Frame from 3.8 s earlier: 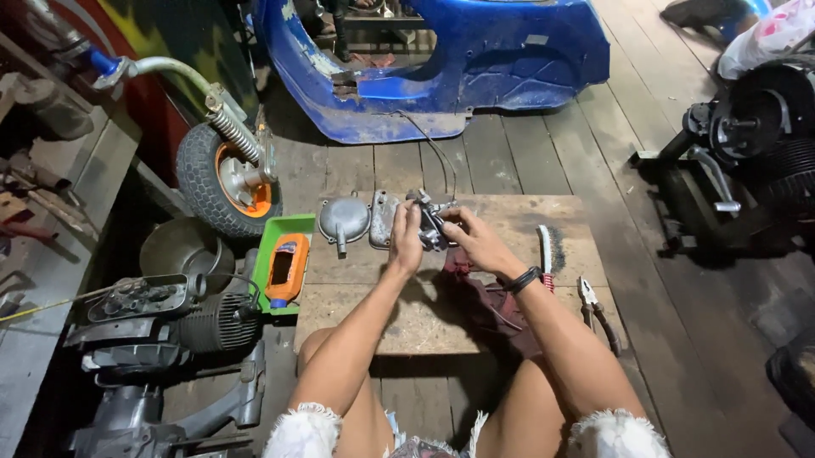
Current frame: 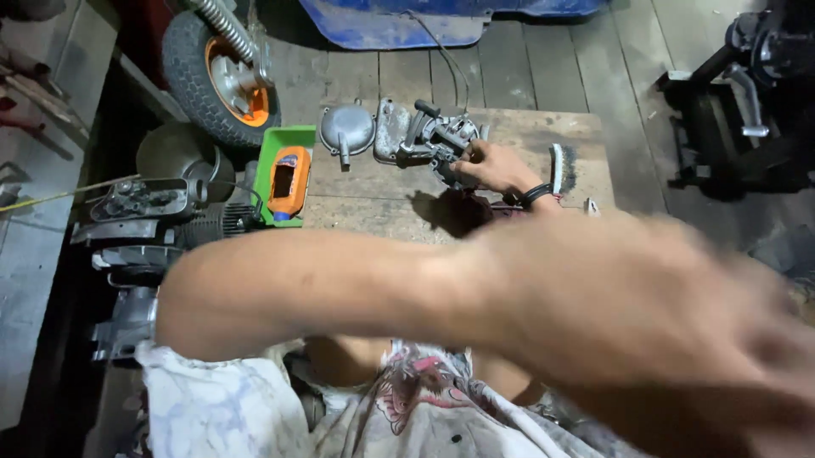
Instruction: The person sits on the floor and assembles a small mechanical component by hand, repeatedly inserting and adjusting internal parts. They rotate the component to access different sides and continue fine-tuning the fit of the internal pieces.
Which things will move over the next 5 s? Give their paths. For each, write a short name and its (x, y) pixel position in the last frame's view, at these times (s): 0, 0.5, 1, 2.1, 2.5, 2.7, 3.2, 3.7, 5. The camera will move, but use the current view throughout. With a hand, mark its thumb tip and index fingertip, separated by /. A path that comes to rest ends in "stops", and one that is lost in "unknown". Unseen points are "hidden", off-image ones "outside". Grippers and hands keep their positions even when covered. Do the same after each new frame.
small metal carburetor body: (448, 153) (460, 124) (451, 127) (444, 132) (441, 137) (440, 138) (439, 136) (437, 138) (444, 135)
left hand: (724, 315)/(756, 367) (462, 147)/(416, 98) (459, 142)/(432, 100) (451, 140)/(433, 115) (438, 130)/(434, 114) (437, 130)/(433, 111) (435, 129)/(430, 114) (432, 130)/(429, 114) (437, 143)/(438, 109)
right hand: (459, 168)/(467, 164) (474, 118)/(478, 135) (467, 120)/(466, 139) (456, 134)/(462, 158) (449, 141)/(456, 167) (450, 141)/(456, 164) (449, 136)/(448, 144) (446, 138)/(443, 145) (450, 140)/(457, 138)

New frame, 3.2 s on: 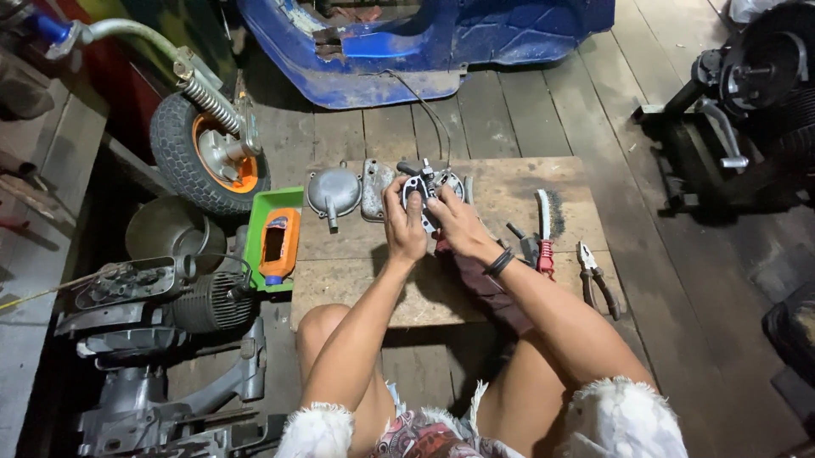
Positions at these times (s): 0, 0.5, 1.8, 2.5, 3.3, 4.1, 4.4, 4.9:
left hand: (416, 194)/(411, 179) (414, 195)/(410, 180) (420, 205)/(418, 174) (421, 201)/(413, 182) (394, 184)/(406, 194) (392, 186)/(407, 197) (384, 185)/(416, 199) (420, 203)/(413, 191)
right hand: (431, 197)/(431, 202) (428, 199)/(427, 203) (432, 201)/(439, 196) (434, 201)/(439, 194) (425, 212)/(429, 202) (430, 218)/(433, 207) (429, 218)/(426, 202) (432, 209)/(436, 206)

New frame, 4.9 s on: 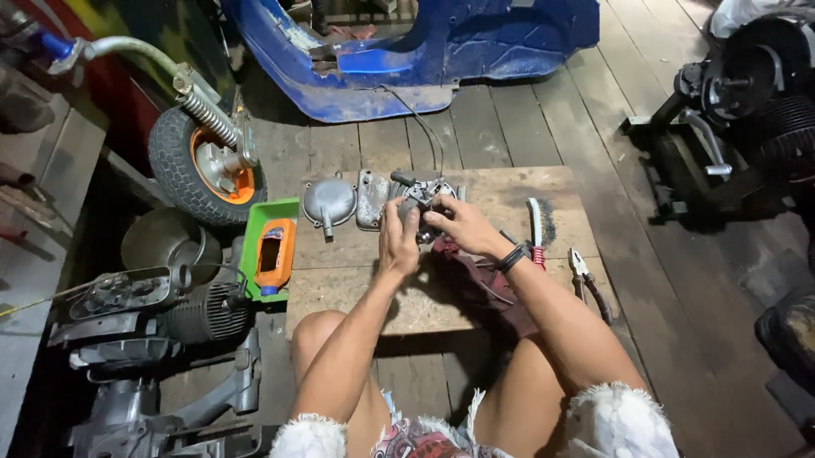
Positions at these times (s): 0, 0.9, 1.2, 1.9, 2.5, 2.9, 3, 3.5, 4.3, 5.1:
left hand: (416, 210)/(409, 199) (390, 195)/(403, 202) (400, 197)/(403, 195) (376, 191)/(394, 205) (389, 198)/(401, 201) (382, 200)/(395, 208) (388, 202)/(401, 204) (400, 208)/(403, 201) (400, 202)/(408, 202) (392, 198)/(404, 205)
right hand: (428, 217)/(432, 214) (427, 221)/(424, 210) (431, 217)/(423, 210) (420, 229)/(423, 226) (422, 218)/(421, 222) (420, 226)/(422, 219) (421, 224)/(424, 222) (422, 221)/(428, 226) (423, 223)/(430, 231) (421, 234)/(423, 218)

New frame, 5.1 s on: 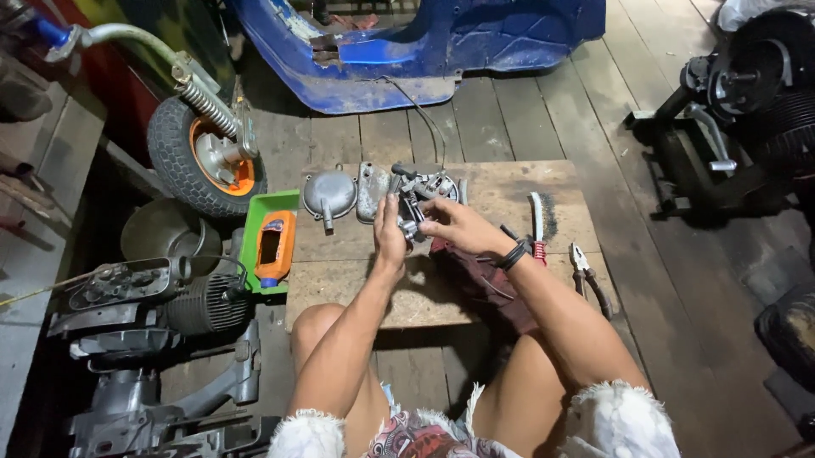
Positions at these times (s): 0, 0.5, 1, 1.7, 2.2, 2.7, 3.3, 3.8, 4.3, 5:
left hand: (392, 193)/(404, 200) (391, 194)/(402, 206) (402, 196)/(410, 202) (425, 202)/(400, 184) (438, 219)/(406, 184) (434, 209)/(423, 188) (406, 198)/(402, 187) (392, 198)/(402, 192) (402, 200)/(402, 183) (392, 195)/(398, 183)
right hand: (421, 230)/(424, 213) (420, 227)/(423, 213) (425, 220)/(430, 223) (433, 217)/(432, 204) (436, 224)/(434, 203) (435, 221)/(440, 227) (429, 227)/(427, 206) (425, 223)/(422, 203) (421, 220)/(423, 217) (422, 226)/(418, 206)

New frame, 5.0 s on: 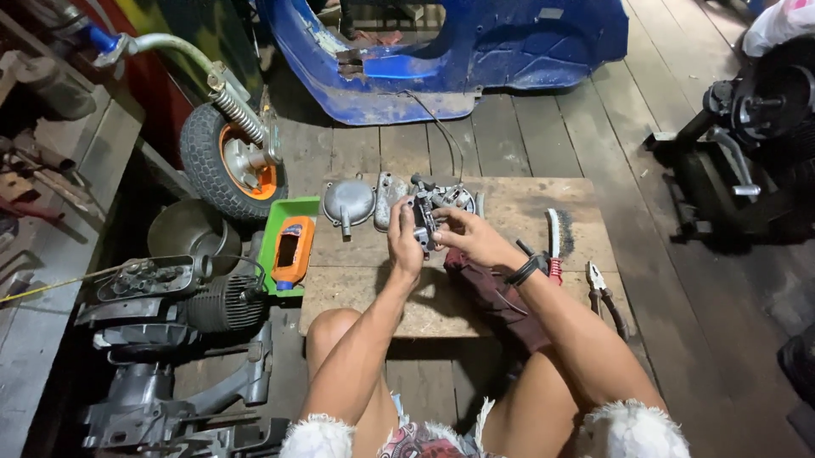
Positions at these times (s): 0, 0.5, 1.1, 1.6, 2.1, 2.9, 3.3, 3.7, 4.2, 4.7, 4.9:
left hand: (408, 206)/(415, 195) (400, 200)/(430, 217) (424, 223)/(422, 199) (402, 207)/(414, 202) (443, 220)/(420, 189) (422, 207)/(422, 194) (420, 211)/(416, 196) (419, 216)/(417, 195) (415, 206)/(412, 194) (431, 221)/(425, 199) (437, 232)/(428, 202)
right hand: (437, 238)/(433, 217) (441, 251)/(440, 218) (447, 227)/(444, 234) (439, 242)/(438, 220) (448, 226)/(450, 227) (445, 233)/(452, 239) (442, 240)/(445, 215) (439, 245)/(440, 216) (439, 236)/(438, 214) (450, 225)/(446, 233) (456, 223)/(450, 235)

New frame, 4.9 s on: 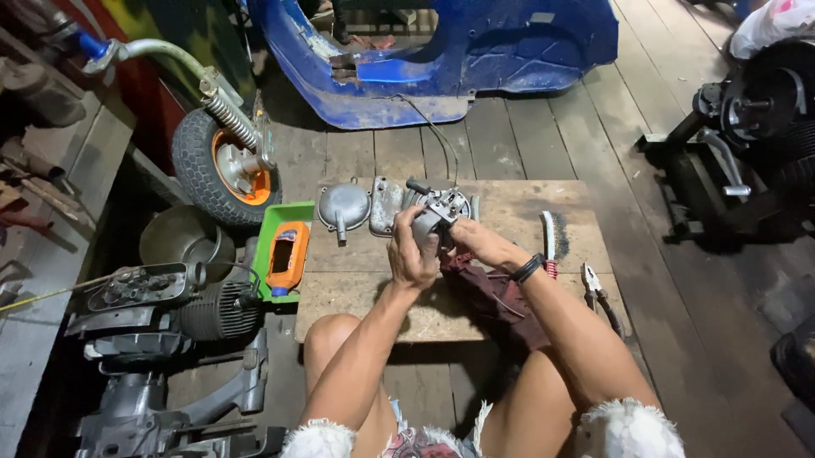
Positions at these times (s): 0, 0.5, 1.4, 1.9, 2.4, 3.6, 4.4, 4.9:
small metal carburetor body: (433, 223) (422, 224) (418, 224) (415, 220) (419, 220) (432, 216) (427, 221) (425, 230)
left hand: (433, 235)/(424, 204) (409, 215)/(413, 198) (409, 210)/(413, 202) (395, 205)/(412, 207) (405, 205)/(405, 196) (465, 233)/(429, 196) (421, 210)/(414, 203) (419, 233)/(421, 207)
right hand: (452, 225)/(446, 237) (439, 234)/(434, 233) (427, 238)/(430, 223) (428, 240)/(433, 213) (438, 224)/(436, 229) (452, 206)/(440, 217) (441, 233)/(440, 220) (439, 243)/(437, 231)

